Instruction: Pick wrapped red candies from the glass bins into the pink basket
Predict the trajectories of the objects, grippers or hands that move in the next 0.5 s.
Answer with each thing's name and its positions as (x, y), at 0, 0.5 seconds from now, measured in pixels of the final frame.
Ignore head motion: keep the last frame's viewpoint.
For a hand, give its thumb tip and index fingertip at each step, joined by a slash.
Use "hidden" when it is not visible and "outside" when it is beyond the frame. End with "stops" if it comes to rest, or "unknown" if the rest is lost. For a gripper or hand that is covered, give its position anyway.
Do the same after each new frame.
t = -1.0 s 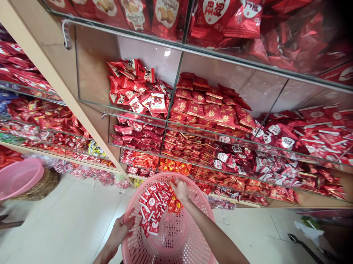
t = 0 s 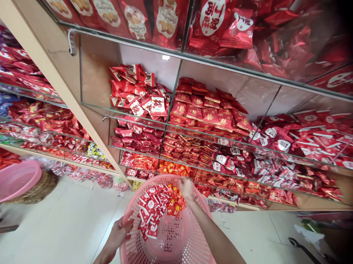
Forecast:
right hand: (182, 177)/(179, 177) (179, 167)/(184, 168)

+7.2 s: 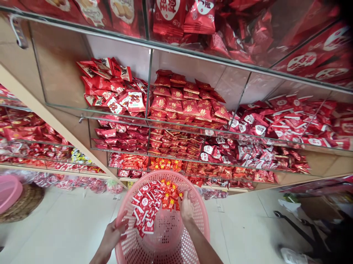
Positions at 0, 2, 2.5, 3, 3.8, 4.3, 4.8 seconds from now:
pink plastic basket: (163, 224) (164, 217) (163, 223) (162, 225) (163, 220) (161, 216) (160, 212)
right hand: (182, 199)/(184, 192) (174, 164)/(173, 168) (179, 182)/(181, 183) (173, 188)/(175, 185) (174, 180)/(178, 181) (165, 162)/(166, 159) unknown

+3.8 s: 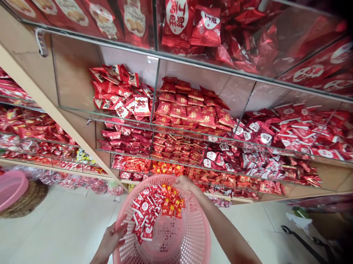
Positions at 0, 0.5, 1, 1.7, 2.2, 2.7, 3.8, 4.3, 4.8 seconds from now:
pink plastic basket: (162, 226) (161, 221) (160, 217) (162, 224) (162, 227) (162, 227) (162, 225) (163, 227) (162, 228)
handful of red and gold wrapped candies: hidden hidden hidden (171, 191) (188, 195) (181, 197) hidden hidden hidden
right hand: (175, 185)/(179, 186) (167, 165)/(169, 163) unknown

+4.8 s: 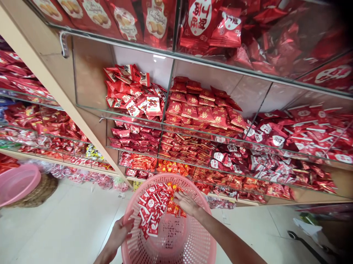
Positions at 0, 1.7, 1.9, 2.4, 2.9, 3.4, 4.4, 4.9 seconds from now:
handful of red and gold wrapped candies: hidden hidden (181, 173) (171, 192) (173, 194) (175, 196) hidden hidden

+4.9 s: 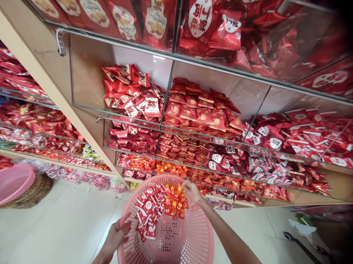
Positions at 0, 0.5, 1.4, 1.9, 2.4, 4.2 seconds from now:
handful of red and gold wrapped candies: hidden hidden hidden (177, 169) (179, 178) hidden

